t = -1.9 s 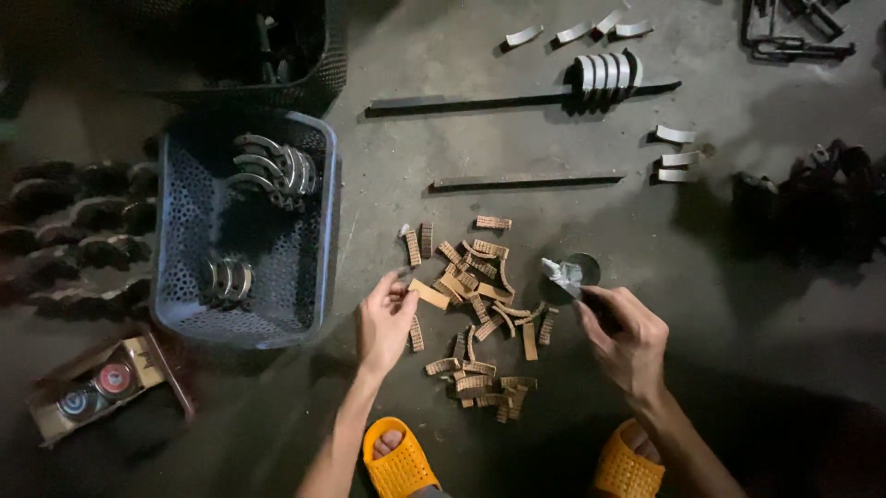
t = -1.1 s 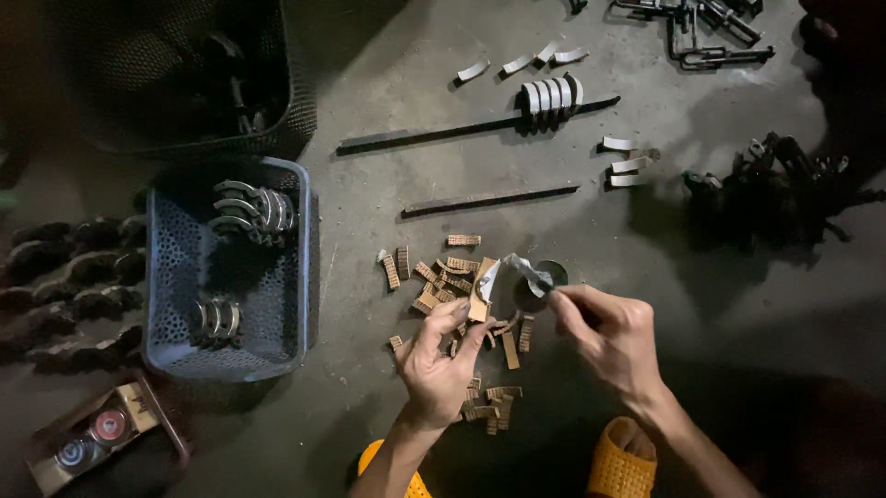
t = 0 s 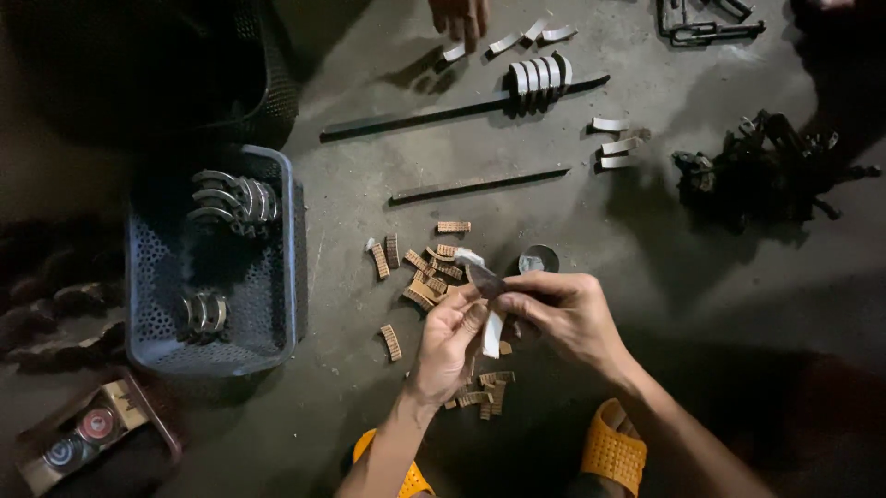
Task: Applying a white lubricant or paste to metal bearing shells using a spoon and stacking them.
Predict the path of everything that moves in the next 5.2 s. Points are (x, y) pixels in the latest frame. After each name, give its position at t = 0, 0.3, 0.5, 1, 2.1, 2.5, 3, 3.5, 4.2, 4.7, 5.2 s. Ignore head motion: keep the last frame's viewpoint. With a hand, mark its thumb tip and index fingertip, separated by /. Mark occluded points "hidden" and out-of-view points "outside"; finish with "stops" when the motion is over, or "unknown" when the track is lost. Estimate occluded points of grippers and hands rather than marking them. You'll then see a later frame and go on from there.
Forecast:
metal paste spatula: (483, 277) (526, 241) (523, 244) (514, 287) (526, 332) (546, 323) (553, 294) (547, 299) (497, 311) (508, 297) (522, 278)
curved tan shell piece: (493, 329) (511, 293) (504, 294) (478, 283) (554, 145) (610, 102) (614, 118) stops
curved tan shell piece: hidden hidden hidden hidden hidden hidden hidden (409, 300) (437, 304) (462, 307) (468, 320)
left hand: (479, 306)/(494, 288) (496, 326)/(478, 287) (490, 320)/(481, 300) (477, 316)/(461, 307) (537, 160)/(530, 153) (581, 113)/(577, 112) (411, 301)/(407, 287) (402, 304)/(395, 300) (443, 331)/(428, 324) (474, 335)/(448, 333) (469, 349)/(449, 334)
right hand: (508, 304)/(500, 286) (535, 271)/(529, 263) (539, 275)/(530, 270) (534, 306)/(527, 305) (536, 345)/(539, 335) (554, 337)/(557, 324) (568, 312)/(570, 302) (562, 317)/(562, 304) (518, 331)/(510, 334) (537, 319)/(532, 308) (540, 300)/(536, 290)

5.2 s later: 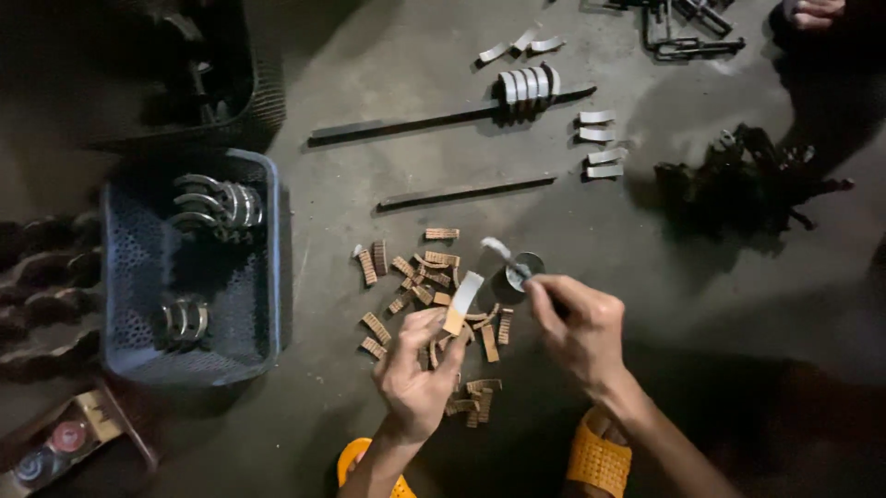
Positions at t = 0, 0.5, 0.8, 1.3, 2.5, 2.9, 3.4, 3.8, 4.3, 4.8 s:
metal paste spatula: (515, 264) (469, 276) (503, 246) (492, 294) (539, 330) (570, 287) (533, 287) (514, 299) (498, 298) (505, 290)
curved tan shell piece: (462, 302) (477, 331) (492, 296) (468, 286) (500, 6) (493, 31) stops
curved tan shell piece: hidden hidden hidden hidden hidden (465, 297) (457, 312) (445, 297) (464, 305) (476, 307)
left hand: (462, 333)/(443, 318) (470, 308)/(478, 279) (483, 323)/(470, 298) (468, 316)/(449, 304) (486, 21)/(478, 13) (432, 78)/(427, 76) (435, 320)/(439, 304) (443, 325)/(430, 305) (471, 337)/(448, 336) (482, 339)/(455, 340)
right hand: (532, 286)/(528, 277) (493, 303)/(485, 289) (513, 275)/(508, 266) (512, 309)/(503, 310) (556, 344)/(554, 342) (587, 299)/(582, 296) (541, 305)/(541, 292) (535, 323)/(528, 316) (524, 319)/(519, 312) (526, 309)/(524, 300)

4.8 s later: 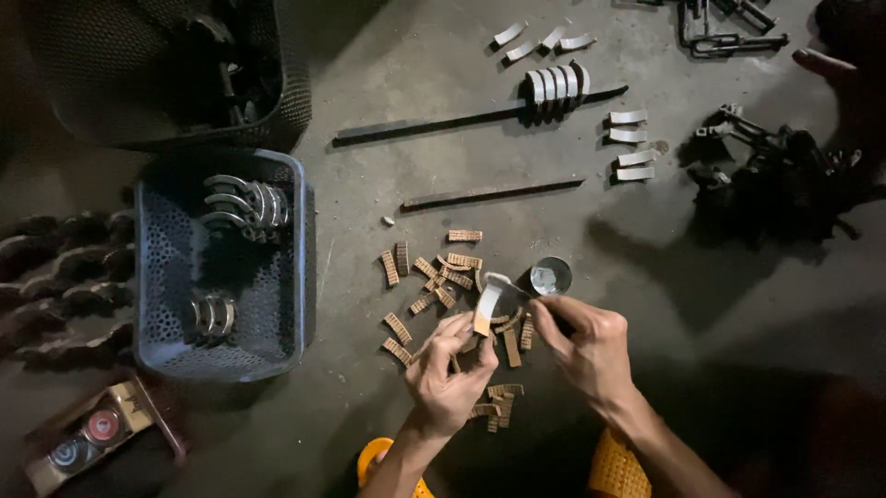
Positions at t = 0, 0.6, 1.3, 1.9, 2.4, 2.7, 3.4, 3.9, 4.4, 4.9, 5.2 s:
metal paste spatula: (515, 289) (478, 295) (495, 311) (503, 301) (563, 306) (562, 315) (542, 288) (542, 303) (529, 314) (517, 309) (503, 327)
curved tan shell piece: (487, 304) (489, 348) (478, 295) (482, 300) (445, 162) (470, 47) (471, 63) stops
curved tan shell piece: hidden hidden hidden hidden hidden hidden hidden (495, 360) (462, 317) (475, 322) (480, 325)
left hand: (492, 337)/(466, 337) (476, 320)/(489, 299) (471, 328)/(457, 314) (478, 330)/(457, 326) (432, 182)/(423, 178) (455, 57)/(444, 48) (476, 362)/(474, 358) (483, 370)/(475, 359) (462, 346)/(449, 331) (480, 348)/(460, 341) (484, 350)/(460, 348)
right hand: (536, 309)/(534, 300) (506, 321)/(498, 304) (518, 330)/(510, 334) (524, 319)/(521, 313) (582, 322)/(581, 317) (581, 333)/(581, 331) (552, 305)/(552, 292) (553, 327)/(554, 311) (549, 342)/(539, 339) (545, 333)/(540, 326) (522, 344)/(521, 335)

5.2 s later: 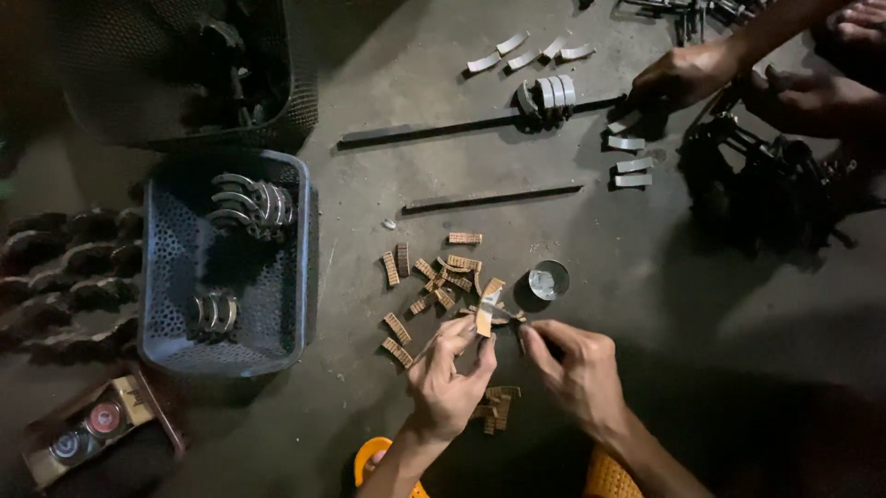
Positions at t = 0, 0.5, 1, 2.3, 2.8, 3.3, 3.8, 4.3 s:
metal paste spatula: (509, 315) (573, 265) (525, 265) (564, 275) (540, 361) (566, 327) (547, 337) (540, 343)
curved tan shell piece: (489, 307) (489, 312) (510, 316) (495, 302) (661, 99) (622, 131) stops
left hand: (491, 336)/(468, 332) (465, 323)/(465, 301) (501, 343)/(484, 308) (477, 330)/(459, 314) (623, 121)/(618, 114) (509, 227)/(484, 236) (494, 385)/(511, 373) (421, 352)/(416, 343)
right hand: (528, 333)/(527, 324) (584, 294)/(577, 286) (534, 297)/(529, 286) (580, 294)/(574, 295) (555, 376)/(555, 378) (582, 344)/(576, 345) (560, 353)/(560, 351) (556, 361)/(553, 359)

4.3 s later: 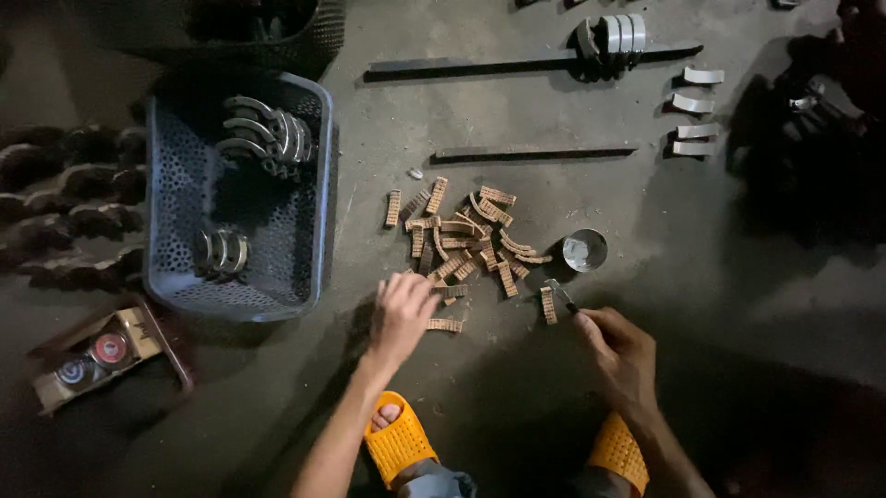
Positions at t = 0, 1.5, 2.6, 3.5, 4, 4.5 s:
metal paste spatula: (566, 300) (546, 263) (549, 238) (598, 223) (559, 219) (527, 271)
curved tan shell piece: hidden (439, 295) (502, 238) (501, 271) (538, 279) (522, 256)
pile of ribbed tan shell pieces: (464, 252) (463, 228) stops
left hand: (436, 296)/(432, 287) (433, 283)/(428, 277) (493, 286)/(471, 278) (473, 261)/(478, 240) (525, 300)/(501, 249) (512, 289)/(498, 273)
right hand: (581, 320)/(577, 317) (558, 278)/(565, 260) (584, 258)/(573, 258) (615, 252)/(598, 256) (565, 260)/(558, 250) (549, 287)/(547, 313)

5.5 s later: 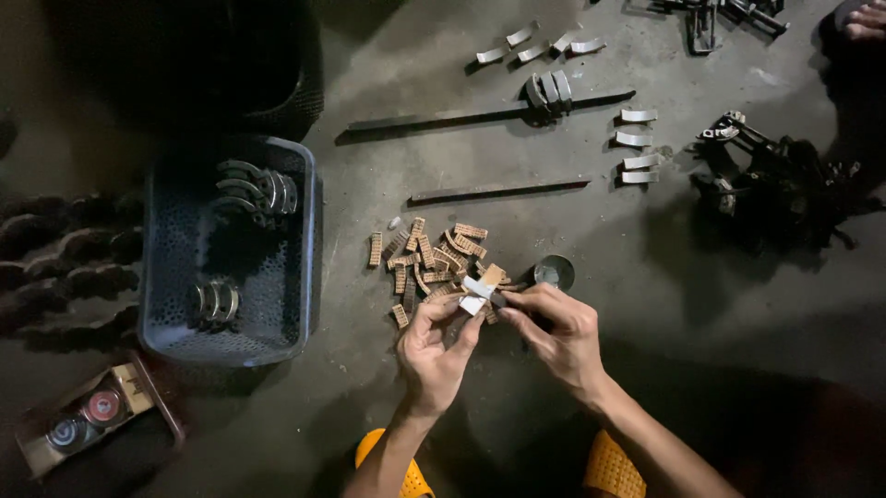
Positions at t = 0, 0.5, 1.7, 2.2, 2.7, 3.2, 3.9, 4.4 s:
metal paste spatula: (491, 295) (507, 302) (553, 328) (510, 324) (553, 286) (521, 309) (568, 278) (561, 288)
curved tan shell piece: (482, 289) (473, 291) (500, 344) (485, 309) (489, 309) (489, 302) (483, 307) (465, 276)
left hand: (476, 321)/(462, 307) (469, 320)/(457, 308) (481, 367)/(466, 349) (488, 338)/(464, 329) (489, 341)/(466, 331) (486, 335)/(468, 324) (479, 338)/(461, 329) (456, 301)/(446, 289)
right hand: (504, 314)/(506, 293) (524, 319)/(522, 302) (582, 324)/(570, 318) (539, 343)/(541, 331) (575, 308)/(569, 301) (548, 325)/(541, 324) (580, 290)/(575, 283) (574, 307)/(570, 302)

